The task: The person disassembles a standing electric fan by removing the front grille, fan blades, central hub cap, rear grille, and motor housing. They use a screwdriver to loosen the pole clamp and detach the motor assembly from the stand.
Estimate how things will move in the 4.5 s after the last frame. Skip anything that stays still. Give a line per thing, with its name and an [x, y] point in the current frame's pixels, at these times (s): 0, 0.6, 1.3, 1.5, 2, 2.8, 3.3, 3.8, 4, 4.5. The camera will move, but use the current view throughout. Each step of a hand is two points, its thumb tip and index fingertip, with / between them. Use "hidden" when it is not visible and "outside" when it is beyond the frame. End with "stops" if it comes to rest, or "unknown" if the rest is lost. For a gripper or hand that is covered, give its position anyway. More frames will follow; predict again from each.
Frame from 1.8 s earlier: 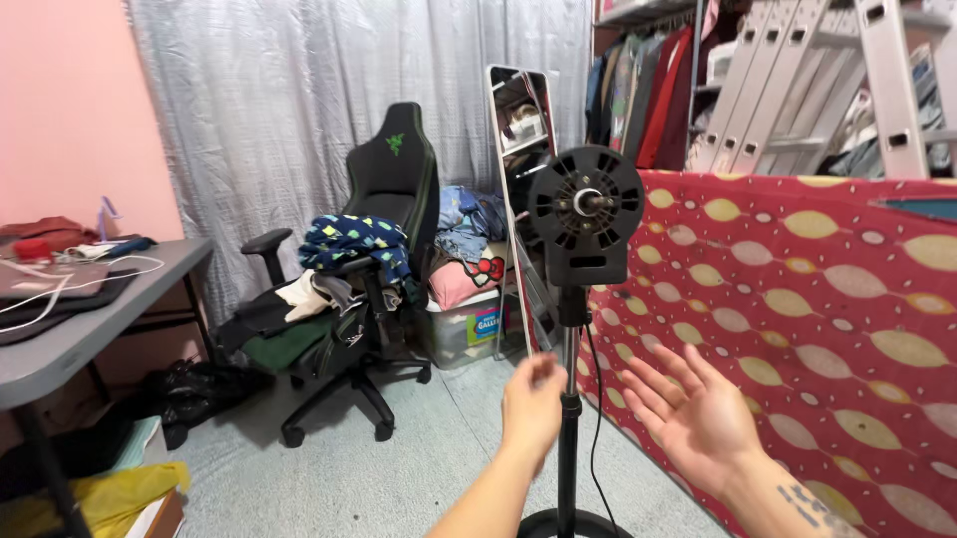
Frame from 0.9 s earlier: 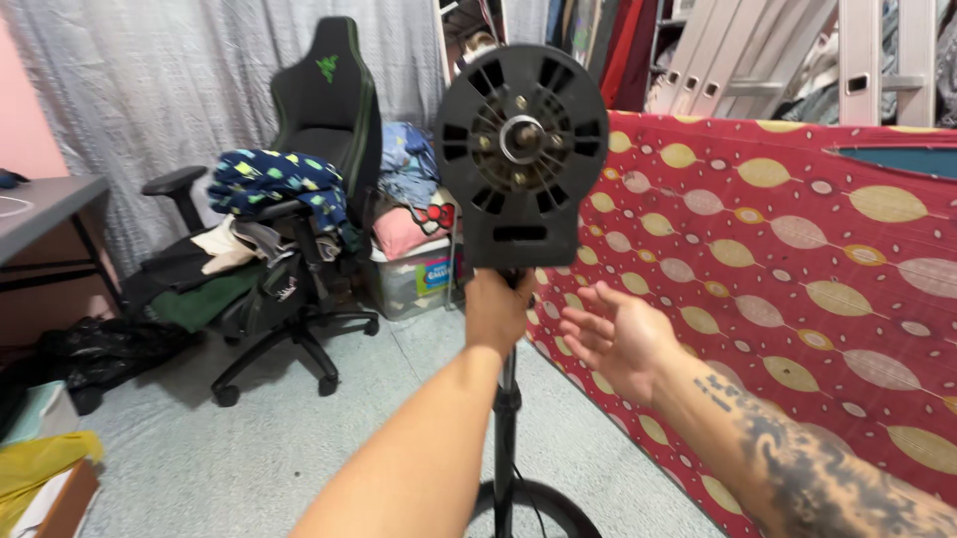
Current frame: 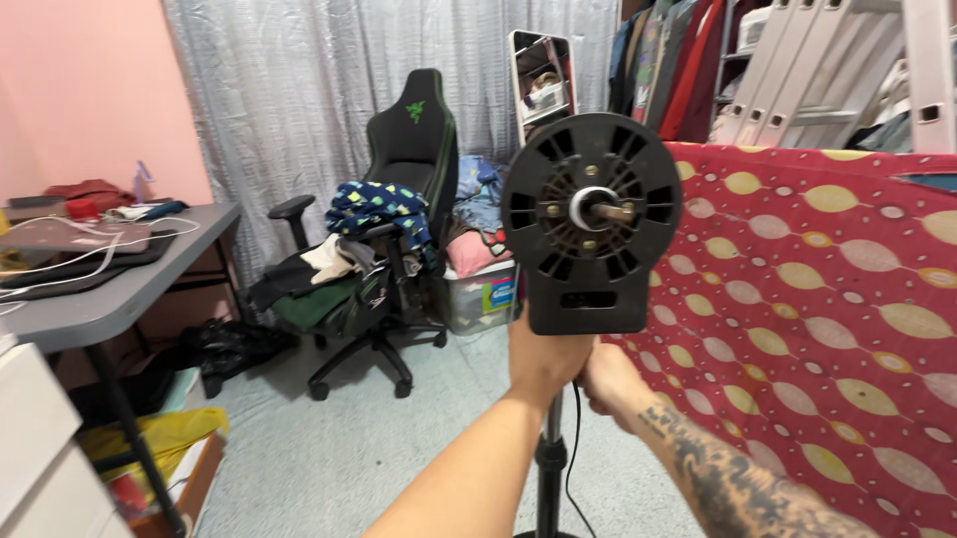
black fan motor housing with cord: [589, 224] [563, 215] [580, 209] [596, 208] [616, 232] [631, 217] [625, 218] [621, 213] [624, 213] [628, 223]
fan stand pole with round black base: [550, 471] [530, 436] [547, 437] [562, 439] [581, 454] [591, 460] [586, 466] stops
left hand: [592, 316]/[565, 295] [563, 303]/[544, 293] [576, 306]/[558, 294] [589, 302]/[565, 297] [603, 312]/[591, 311] [616, 317]/[602, 322] [608, 316]/[601, 310] [610, 315]/[602, 314] [612, 308]/[600, 307] [587, 328]/[583, 314]
right hand: [588, 326]/[581, 373] [569, 332]/[555, 341] [580, 329]/[567, 331] [587, 341]/[581, 327] [608, 331]/[593, 329] [620, 333]/[599, 338] [608, 341]/[603, 327] [614, 338]/[596, 338] [615, 338]/[598, 334] [610, 349]/[601, 328]

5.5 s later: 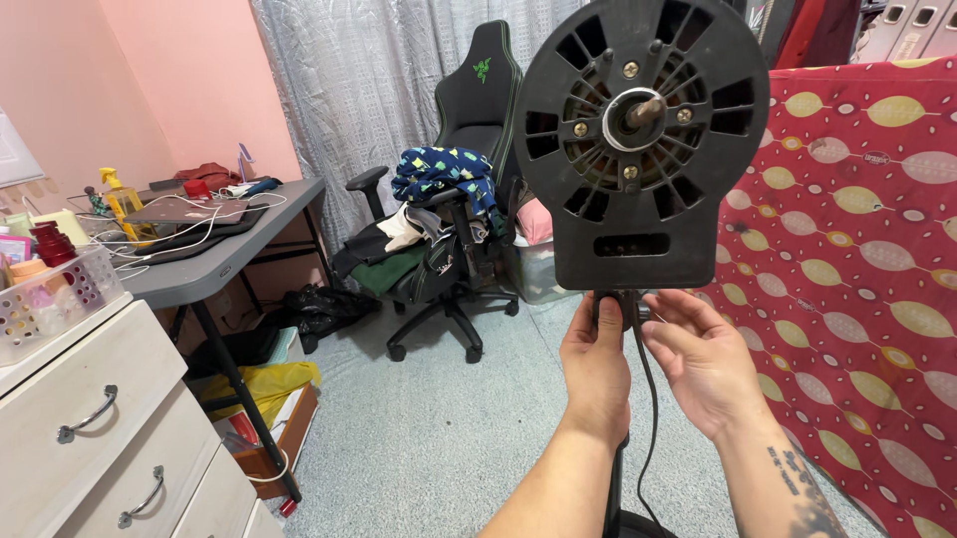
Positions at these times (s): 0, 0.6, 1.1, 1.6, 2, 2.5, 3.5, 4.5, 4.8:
black fan motor housing with cord: [640, 146] [651, 148] [647, 142] [639, 133] [650, 126] [654, 171] [633, 144] [632, 139] [635, 135]
fan stand pole with round black base: [616, 463] [613, 453] [608, 443] [607, 440] [609, 437] [607, 421] [600, 418] [608, 420] [608, 421]
left hand: [606, 300]/[614, 285] [606, 301]/[619, 284] [604, 299]/[617, 287] [602, 295]/[615, 283] [606, 293]/[617, 280] [609, 277]/[620, 261] [599, 279]/[605, 264] [604, 281]/[613, 266] [605, 284]/[611, 269]
right hand: [656, 322]/[663, 295] [662, 320]/[658, 298] [669, 301]/[652, 302] [654, 311]/[656, 281] [658, 291]/[647, 297] [656, 289]/[656, 267] [647, 268]/[635, 267] [653, 272]/[637, 276] [644, 282]/[632, 272]

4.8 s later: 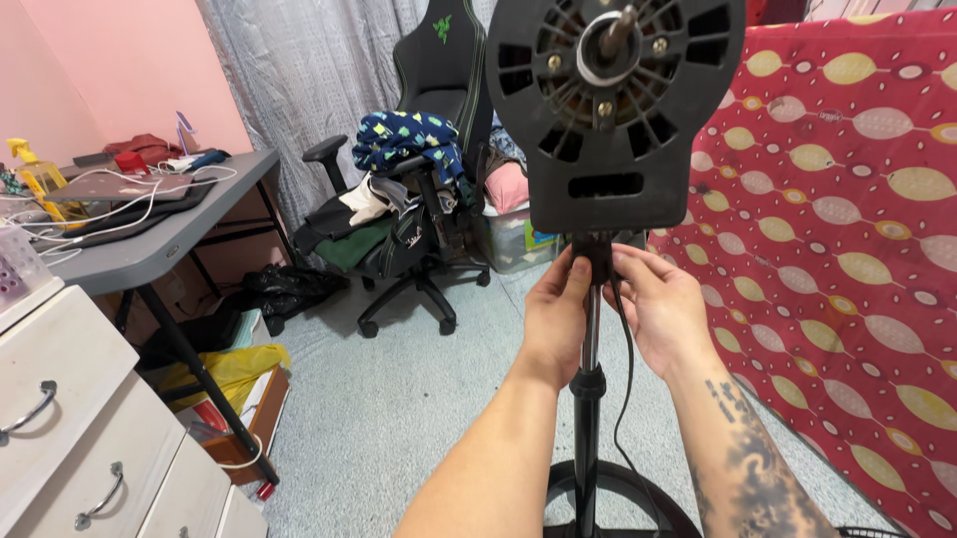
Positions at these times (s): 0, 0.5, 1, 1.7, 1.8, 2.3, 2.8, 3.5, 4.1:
black fan motor housing with cord: [610, 99] [603, 99] [611, 102] [559, 122] [545, 125] [591, 142] [591, 129] [602, 112] [596, 110]
fan stand pole with round black base: [588, 403] [588, 406] [587, 409] [551, 414] [550, 412] [544, 402] [547, 404] [556, 403] [557, 415]
left hand: [581, 262]/[587, 245] [579, 266]/[586, 250] [580, 271]/[584, 252] [550, 278]/[567, 270] [552, 278]/[567, 275] [548, 285]/[566, 286] [553, 283]/[568, 278] [560, 279]/[575, 272] [560, 286]/[582, 309]
right hand: [622, 258]/[609, 248] [626, 269]/[619, 247] [621, 275]/[621, 250] [530, 248]/[541, 242] [531, 253]/[543, 245] [525, 258]/[533, 256] [536, 252]/[541, 247] [543, 252]/[546, 265] [536, 253]/[543, 263]

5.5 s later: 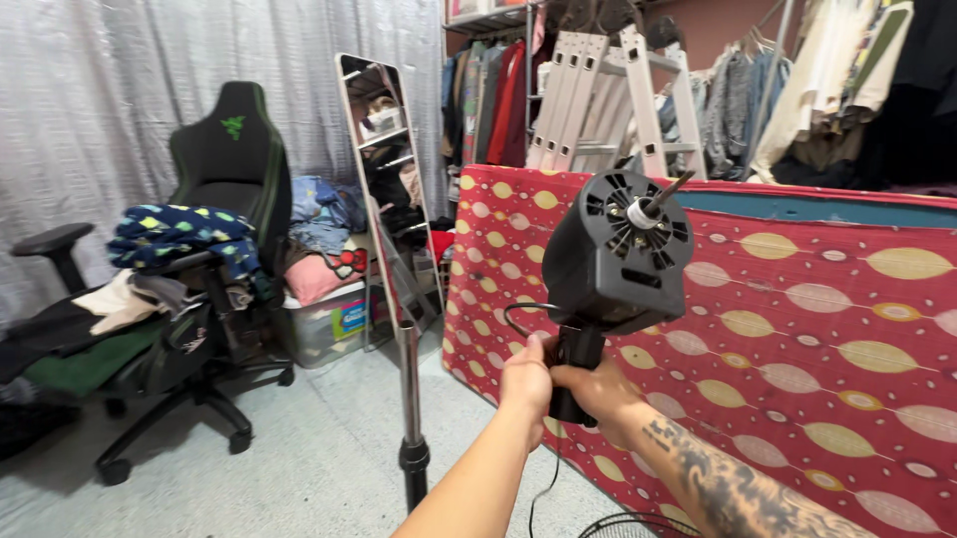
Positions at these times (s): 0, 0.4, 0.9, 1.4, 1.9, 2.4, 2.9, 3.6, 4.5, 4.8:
black fan motor housing with cord: [616, 262] [605, 246] [663, 147] [691, 188] [753, 130] [797, 134] [766, 153] [806, 134] [723, 133] [706, 136]
left hand: [531, 333]/[561, 336] [545, 377]/[570, 379] [501, 396]/[510, 427] [584, 262]/[572, 253] [575, 296]/[601, 304] [525, 296]/[516, 302] [572, 192]/[574, 205] [589, 349]/[611, 404] [711, 232]/[616, 177] [697, 229]/[603, 184]
right hand: [554, 373]/[549, 359] [557, 363]/[561, 364] [602, 284]/[618, 282] [603, 306]/[605, 300] [614, 263]/[616, 262] [640, 251]/[644, 254] [611, 263]/[621, 258] [649, 247]/[646, 251] [624, 298]/[619, 275] [613, 296]/[614, 274]

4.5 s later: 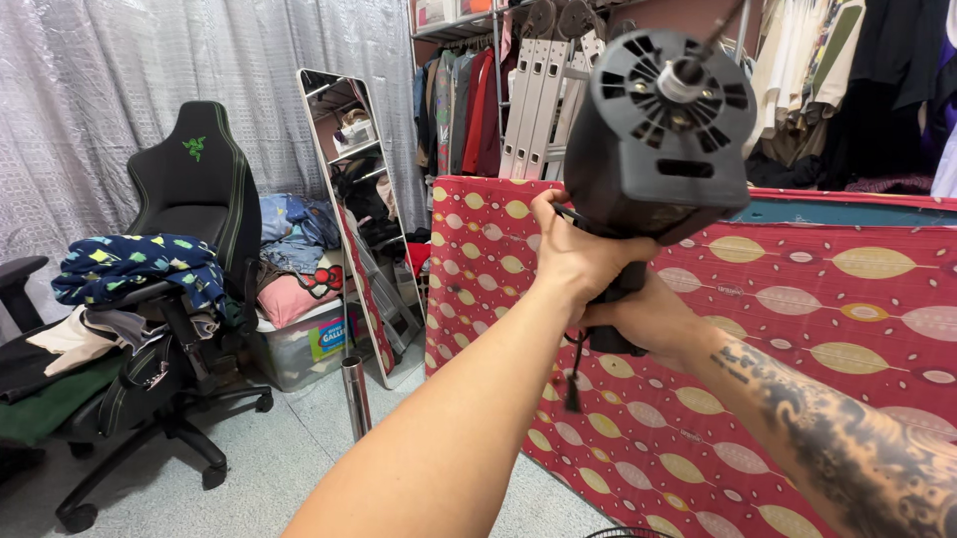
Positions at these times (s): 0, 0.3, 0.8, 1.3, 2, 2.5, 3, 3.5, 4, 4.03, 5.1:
black fan motor housing with cord: [658, 145] [642, 149] [612, 235] [584, 342] [552, 424] [536, 433] [529, 437] [523, 448] stops
left hand: [654, 247]/[561, 194] [640, 244]/[550, 202] [596, 309]/[567, 282] [524, 379]/[520, 373] [496, 436]/[492, 448] [495, 450]/[491, 464] [495, 457]/[493, 469] [489, 479]/[488, 486] [463, 499]/[482, 500] [465, 500]/[484, 502] [498, 534]/outside
right hand: [577, 318]/[573, 294] [567, 317]/[568, 293] [557, 365]/[563, 336] [547, 427]/[554, 430] [534, 491]/[542, 495] [524, 495]/[553, 489] [528, 490]/[559, 474] [522, 493]/[538, 486] [548, 535]/[530, 534] outside/[530, 537] outside

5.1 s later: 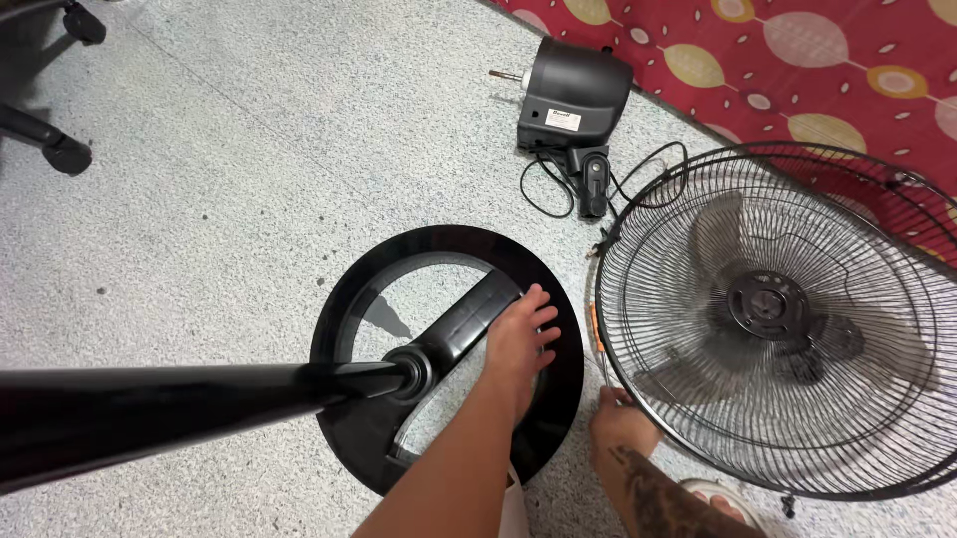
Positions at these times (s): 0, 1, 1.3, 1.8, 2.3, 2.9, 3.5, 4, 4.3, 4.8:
fan stand pole with round black base: [194, 407] [194, 407] [194, 407] [275, 347] outside hidden hidden hidden hidden hidden
orange-handled screwdriver: [597, 341] [748, 231] [706, 262] [540, 345] [544, 405] hidden hidden hidden hidden hidden
left hand: [536, 291]/[545, 297] [812, 328]/[787, 289] outside/[668, 442] [314, 505]/[126, 407] unknown
right hand: [604, 392]/[612, 401] [831, 245]/[784, 250] [952, 254]/[779, 274] [523, 480]/[407, 477] outside/[468, 536] unknown

